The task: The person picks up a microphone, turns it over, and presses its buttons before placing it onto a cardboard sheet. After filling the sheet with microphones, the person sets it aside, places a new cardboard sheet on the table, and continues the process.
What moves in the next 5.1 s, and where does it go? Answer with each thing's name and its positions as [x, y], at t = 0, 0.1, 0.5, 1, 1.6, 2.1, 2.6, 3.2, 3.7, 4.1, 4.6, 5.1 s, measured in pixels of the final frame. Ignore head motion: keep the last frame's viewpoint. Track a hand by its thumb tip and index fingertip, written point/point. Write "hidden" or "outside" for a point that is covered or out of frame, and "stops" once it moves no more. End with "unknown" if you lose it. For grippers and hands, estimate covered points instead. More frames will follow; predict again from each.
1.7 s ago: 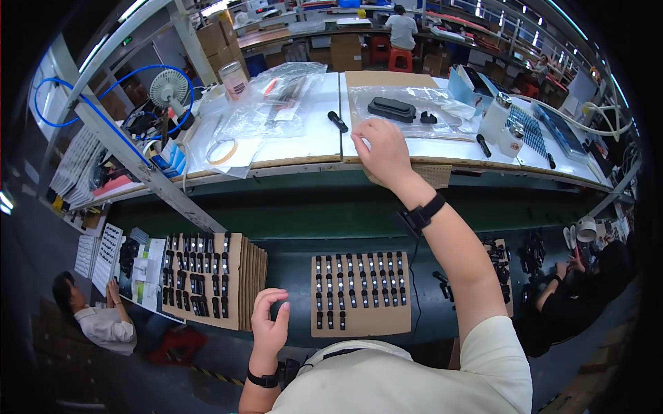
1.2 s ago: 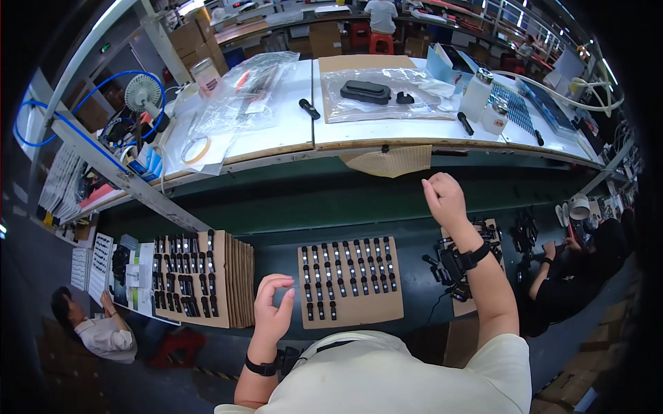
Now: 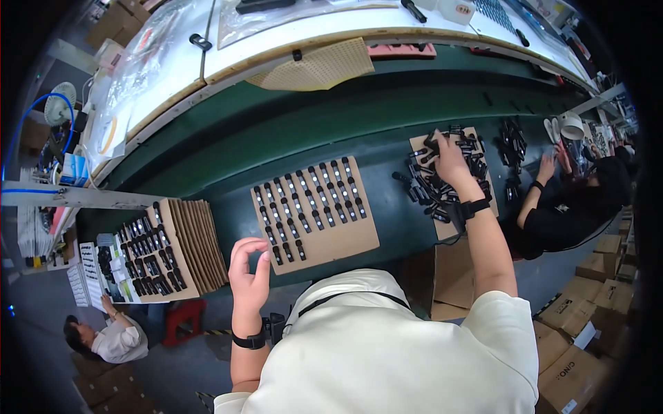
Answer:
small black microphone: [401, 178] [401, 178] [400, 177] [315, 237] [216, 317] [176, 335] [175, 340] [203, 309] [312, 248] stops
left hand: [266, 254]/[265, 247] [268, 256]/[266, 249] [270, 261]/[270, 253] [291, 265]/[285, 245] [249, 311]/[237, 296] [222, 323]/[209, 312] [213, 323]/[206, 311] [218, 301]/[211, 289] [229, 292]/[225, 283] [233, 291]/[231, 283] [253, 266]/[250, 257] [278, 243]/[274, 233]
right hand: [438, 152]/[438, 141] [426, 172]/[426, 161] [403, 183]/[405, 175] [332, 235]/[321, 223] [263, 302]/[245, 292] [235, 318]/[213, 312] [232, 322]/[210, 316] [259, 293]/[249, 283] [323, 248]/[329, 245] [324, 244]/[331, 239] [394, 216]/[400, 217] [413, 198]/[419, 194]

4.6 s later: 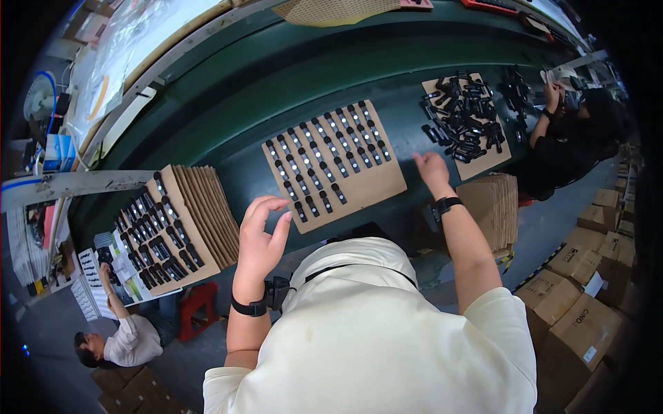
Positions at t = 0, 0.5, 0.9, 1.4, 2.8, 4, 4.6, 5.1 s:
small black microphone: [430, 134] [433, 130] [396, 127] [308, 219] [297, 266] [331, 182] [352, 187] [352, 187]
left hand: [289, 215]/[285, 204] [317, 184]/[312, 172] [345, 177]/[342, 159] [333, 228]/[327, 205] [328, 247]/[312, 223] [317, 207]/[306, 185] [277, 225]/[269, 212] [281, 217]/[278, 205]
right hand: [417, 159]/[422, 161] [431, 142]/[437, 138] [398, 153]/[395, 137] [357, 216]/[347, 194] [351, 238]/[344, 218] [357, 185]/[351, 171] [356, 194]/[362, 188] [377, 184]/[382, 181]

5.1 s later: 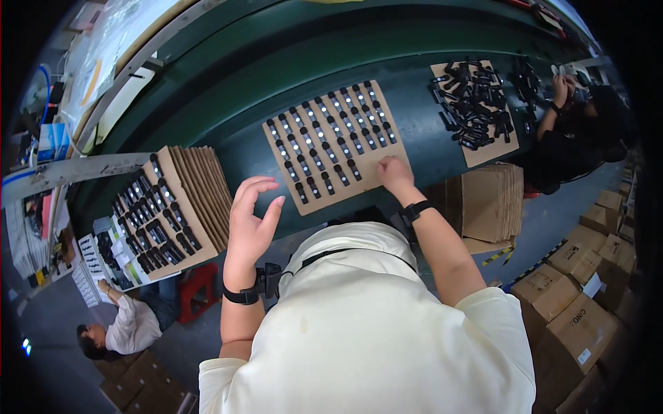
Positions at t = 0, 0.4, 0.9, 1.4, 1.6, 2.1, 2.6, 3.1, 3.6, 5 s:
small black microphone: [445, 121] [448, 116] [447, 114] [445, 118] [438, 109] [272, 58] [98, 374] [109, 384] [103, 379] [262, 222]
left hand: [279, 201]/[276, 188] [310, 179]/[306, 164] [333, 162]/[330, 146] unknown
right hand: [379, 166]/[384, 164] [441, 126]/[447, 123] [441, 129]/[444, 122] [438, 130]/[440, 121] [427, 124]/[428, 115] [376, 198]/[379, 175] [352, 221]/[341, 197] [344, 220]/[336, 200] [344, 215]/[338, 199] [357, 186]/[345, 170]

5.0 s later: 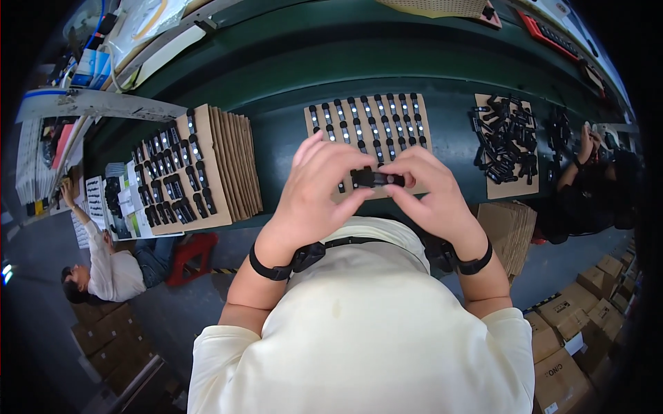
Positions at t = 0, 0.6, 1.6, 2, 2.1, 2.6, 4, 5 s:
small black microphone: [377, 179] [398, 172] stops
small black microphone: hidden hidden [483, 152] [457, 136] [455, 137] [429, 195] [404, 258] [412, 171]
left hand: [363, 186]/[365, 167] [324, 183]/[322, 171] [355, 170]/[354, 158] [377, 169]/[377, 155] [389, 171]/[389, 155] [388, 209]/[390, 183] [384, 233]/[381, 211] [338, 191]/[336, 175]
right hand: [396, 187]/[390, 169] [396, 181]/[402, 179] [476, 158]/[484, 159] [449, 148]/[449, 144] [440, 154]/[440, 143] [404, 205]/[406, 185] [398, 230]/[402, 211] [409, 180]/[415, 178]

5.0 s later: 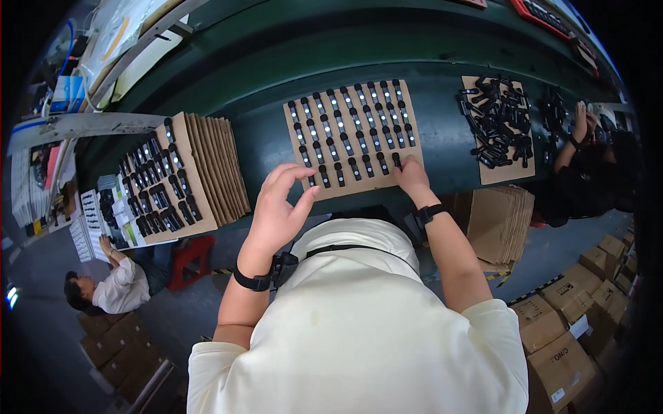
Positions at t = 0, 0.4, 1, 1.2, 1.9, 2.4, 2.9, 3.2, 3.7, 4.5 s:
small black microphone: hidden hidden [440, 70] [428, 61] [393, 117] [372, 183] [350, 211] [349, 210] [358, 209] [357, 189]
left hand: [315, 190]/[311, 173] [316, 175]/[314, 162] [343, 144]/[335, 149] [340, 144]/[334, 148] [381, 130]/[376, 105] [361, 196]/[360, 170] [352, 217]/[346, 189] [347, 219]/[343, 191] [353, 208]/[359, 183] [357, 194]/[358, 164]
right hand: [397, 169]/[403, 167] [400, 163]/[408, 160] [437, 73]/[439, 65] [432, 63]/[432, 54] [404, 130]/[399, 107] [379, 192]/[383, 167] [367, 207]/[370, 189] [366, 213]/[369, 187] [367, 213]/[376, 190] [383, 192]/[382, 174]

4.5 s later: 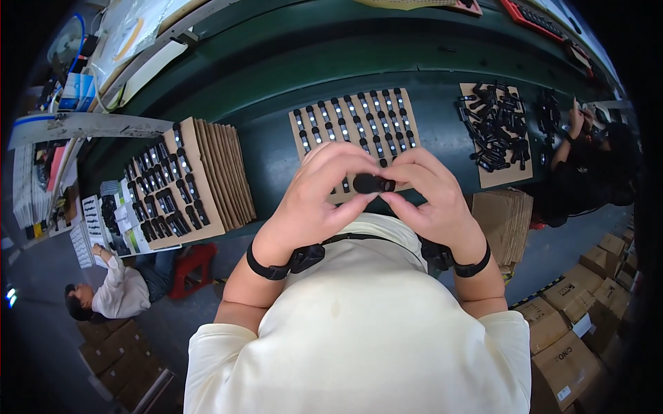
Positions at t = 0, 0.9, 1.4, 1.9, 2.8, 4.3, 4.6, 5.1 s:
small black microphone: [374, 184] [408, 164] [409, 162] [409, 162] [409, 162] hidden hidden hidden
small black microphone: hidden hidden hidden [422, 56] [407, 112] [363, 204] [363, 203] [363, 185]
right hand: [391, 193]/[390, 175] [407, 174]/[413, 172] [420, 156]/[425, 151] [423, 62]/[424, 54] [412, 117]/[410, 103] [378, 209]/[376, 190] [377, 207]/[375, 189] [378, 198]/[373, 177]

